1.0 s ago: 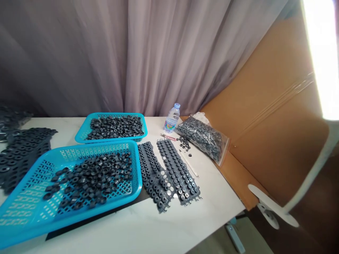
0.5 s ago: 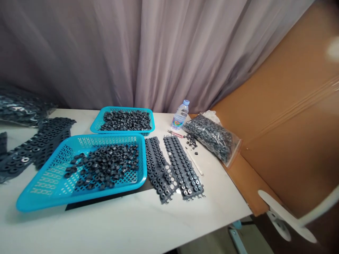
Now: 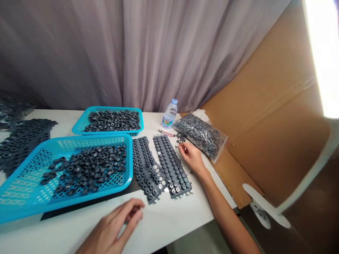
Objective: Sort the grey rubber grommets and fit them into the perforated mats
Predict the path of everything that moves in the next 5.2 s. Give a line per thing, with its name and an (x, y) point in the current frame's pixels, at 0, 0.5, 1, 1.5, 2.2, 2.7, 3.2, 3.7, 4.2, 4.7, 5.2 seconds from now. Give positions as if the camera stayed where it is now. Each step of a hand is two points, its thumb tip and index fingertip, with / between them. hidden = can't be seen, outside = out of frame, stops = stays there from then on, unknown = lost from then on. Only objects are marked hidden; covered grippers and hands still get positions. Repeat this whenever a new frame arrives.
thin white stick tool: (185, 160) (185, 160) (179, 149) (181, 148) (185, 155) (193, 160) (192, 161) (190, 164) (190, 164) (196, 157) (191, 161)
left hand: (137, 204)/(143, 201) (151, 194)/(149, 175) (137, 193)/(142, 180) (142, 197)/(148, 184) (175, 158)/(173, 154) (173, 164)/(176, 157) stops
right hand: (179, 145)/(179, 147) (178, 150)/(181, 150) (181, 151)/(181, 153) (182, 147)/(180, 144) (181, 148)/(181, 147) (182, 153)/(177, 151) (180, 157)/(178, 156) (179, 158)/(178, 157) (179, 157)/(176, 156) (184, 149)/(183, 148) (178, 157)/(177, 157)

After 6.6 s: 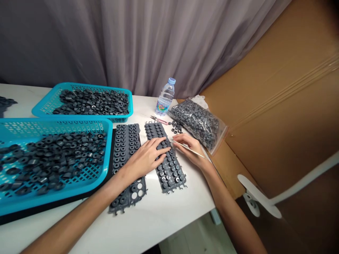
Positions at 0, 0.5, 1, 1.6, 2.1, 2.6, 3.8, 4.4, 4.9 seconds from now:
thin white stick tool: (189, 149) (184, 149) (182, 151) (188, 144) (181, 146) (180, 148) (178, 142) stops
left hand: (164, 155)/(171, 148) (164, 154)/(170, 148) (164, 154)/(170, 148) (164, 154)/(170, 148) (164, 154)/(170, 148) (164, 155)/(170, 148) (164, 155)/(170, 148) (164, 154)/(170, 146) (169, 149)/(166, 136)
right hand: (177, 143)/(174, 142) (171, 145)/(168, 142) (170, 144)/(166, 142) (177, 138)/(176, 136) (170, 141)/(168, 140) (168, 141)/(165, 138) (167, 137)/(164, 134) (170, 134)/(168, 132) (168, 136)/(165, 135)

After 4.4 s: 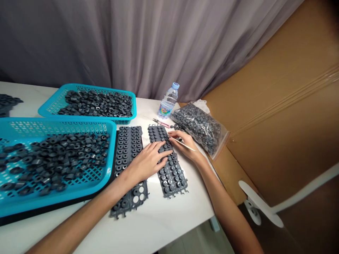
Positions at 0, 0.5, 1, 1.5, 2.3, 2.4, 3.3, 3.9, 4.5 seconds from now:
left hand: (166, 158)/(172, 150) (171, 153)/(169, 140) (170, 154)/(169, 142) stops
right hand: (173, 138)/(170, 136) (171, 140)/(168, 139) (176, 133)/(173, 130) (170, 141)/(168, 139) (172, 140)/(171, 137) (171, 141)/(170, 139) (170, 141)/(169, 140) (170, 140)/(167, 138) (180, 138)/(177, 134)

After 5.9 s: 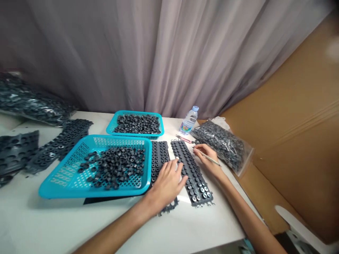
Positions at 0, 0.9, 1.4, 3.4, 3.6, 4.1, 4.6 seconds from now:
thin white stick tool: (209, 157) (175, 157) (174, 161) (172, 160) (172, 160) (172, 158) (177, 154)
grey perforated rubber mat with empty corner holes: (161, 167) (161, 167) (161, 167) (161, 167) (161, 167) (161, 167) (163, 175)
large blue plastic basket of grommets: (103, 167) (116, 169) (115, 167) hidden (95, 167) (88, 165) (88, 165)
left hand: (188, 176)/(184, 164) (81, 144)/(82, 142) (82, 146)/(86, 141) unknown
right hand: (196, 149)/(195, 148) (166, 151)/(164, 151) (168, 150)/(164, 148) (167, 150)/(163, 148) (167, 150)/(163, 149) (168, 149)/(164, 149) (172, 147)/(168, 147)

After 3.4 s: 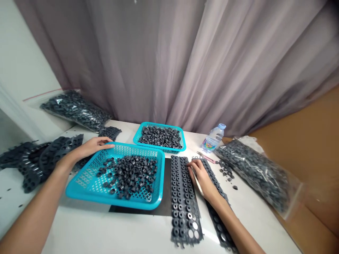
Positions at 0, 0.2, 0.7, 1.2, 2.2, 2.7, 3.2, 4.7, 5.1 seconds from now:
thin white stick tool: (197, 181) (197, 181) (199, 179) (205, 176) (222, 174) (224, 177) stops
grey perforated rubber mat with empty corner holes: (183, 197) (183, 197) (183, 197) (186, 197) (180, 190) (181, 191) (180, 192) (178, 191) (177, 187)
right hand: (190, 168)/(186, 165) (190, 168)/(186, 166) (191, 167)/(187, 166) (196, 165)/(191, 164) (221, 167)/(216, 165) (190, 194)/(190, 189) (189, 191)/(189, 191) (188, 196)/(187, 191) (189, 190)/(185, 191)

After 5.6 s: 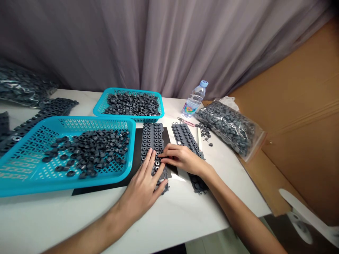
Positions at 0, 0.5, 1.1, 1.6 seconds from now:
left hand: (165, 179)/(165, 163) (165, 182)/(165, 161) (164, 182)/(167, 164) (164, 170)/(162, 154)
right hand: (164, 161)/(158, 158) (170, 143)/(169, 145) (176, 145)/(175, 146) (198, 131)/(202, 130)

